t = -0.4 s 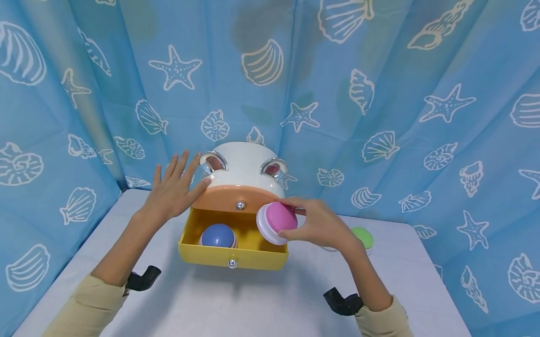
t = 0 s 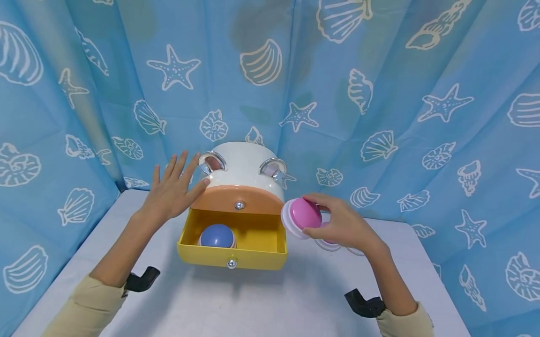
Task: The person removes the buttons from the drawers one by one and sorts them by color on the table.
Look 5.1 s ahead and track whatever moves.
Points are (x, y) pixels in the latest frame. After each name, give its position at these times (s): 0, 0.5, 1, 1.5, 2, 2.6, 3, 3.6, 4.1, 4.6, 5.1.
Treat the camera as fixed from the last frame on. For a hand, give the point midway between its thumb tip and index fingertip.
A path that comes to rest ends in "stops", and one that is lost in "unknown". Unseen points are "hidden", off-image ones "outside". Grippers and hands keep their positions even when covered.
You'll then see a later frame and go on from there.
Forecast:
pink button: (301, 217) (328, 236) (334, 255) (336, 261) stops
right hand: (305, 215) (329, 233) (335, 249) (335, 254) (335, 256) (333, 253) (316, 234) (257, 221) (229, 229) (221, 233) (220, 236)

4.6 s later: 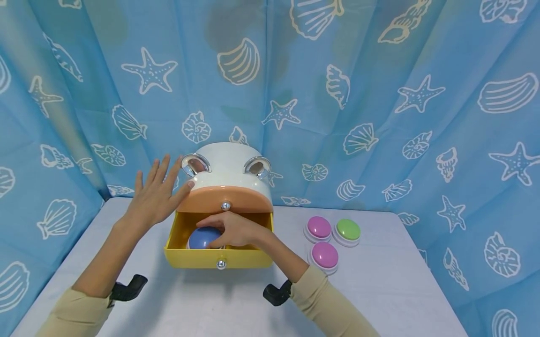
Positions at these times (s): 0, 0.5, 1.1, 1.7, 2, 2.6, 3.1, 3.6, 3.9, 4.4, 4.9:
blue button: (204, 240) (204, 240) (209, 236) (223, 234) (231, 230) (281, 211) (324, 212) (358, 219) (372, 221) (381, 226) (379, 228)
right hand: (209, 234) (208, 238) (214, 231) (228, 227) (235, 224) (284, 207) (327, 208) (358, 213) (369, 217) (379, 221) (379, 224)

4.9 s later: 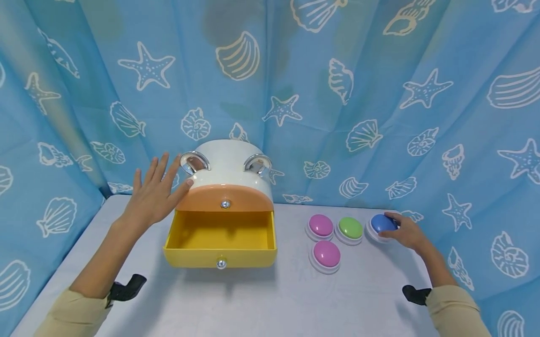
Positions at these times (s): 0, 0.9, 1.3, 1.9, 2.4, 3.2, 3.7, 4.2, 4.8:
yellow drawer: (221, 242) (221, 242) (221, 242) (221, 242) (221, 242) (221, 242) (221, 241) (222, 236) (225, 222)
right hand: (382, 222) (378, 227) (378, 224) (351, 207) (312, 227) (241, 267) (228, 264) (227, 252) (230, 225)

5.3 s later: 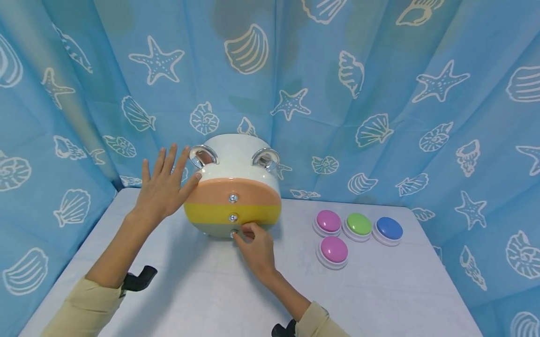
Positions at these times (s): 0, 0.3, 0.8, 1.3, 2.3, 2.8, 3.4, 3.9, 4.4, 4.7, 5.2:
gray-green drawer: (229, 230) (231, 231) (231, 229) (231, 229) (231, 231) (232, 240) (231, 249) (230, 253) stops
right hand: (241, 228) (239, 234) (238, 231) (238, 231) (237, 234) (236, 249) (235, 268) (235, 278) (235, 285) (235, 290) (241, 287)

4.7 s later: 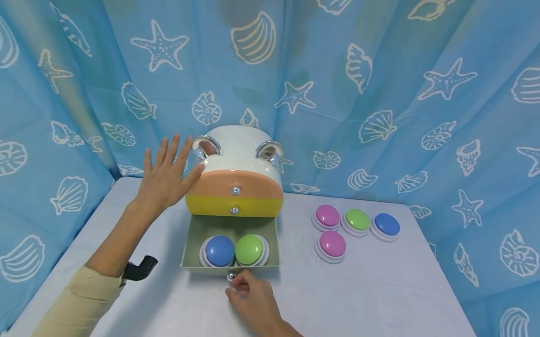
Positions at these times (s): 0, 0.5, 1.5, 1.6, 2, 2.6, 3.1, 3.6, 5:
green button: (251, 250) (251, 250) (250, 250) (251, 250) (250, 251) (249, 251) (254, 243) (306, 234) (373, 244)
right hand: (235, 283) (242, 279) (259, 244) (258, 244) (256, 246) (254, 248) (260, 240) (308, 231) (375, 239)

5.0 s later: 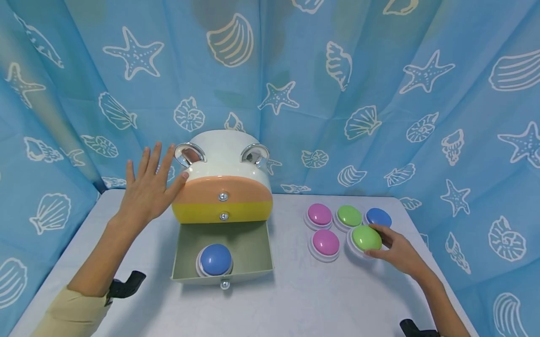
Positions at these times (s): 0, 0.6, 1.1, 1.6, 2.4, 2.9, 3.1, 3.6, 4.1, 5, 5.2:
blue button: (215, 260) (215, 260) (215, 260) (215, 260) (215, 260) (215, 260) (215, 260) (218, 261) (218, 260) (217, 254) (222, 249)
right hand: (366, 235) (361, 237) (359, 240) (359, 240) (303, 232) (257, 237) (245, 240) (224, 251) (221, 254) (222, 247) (227, 243)

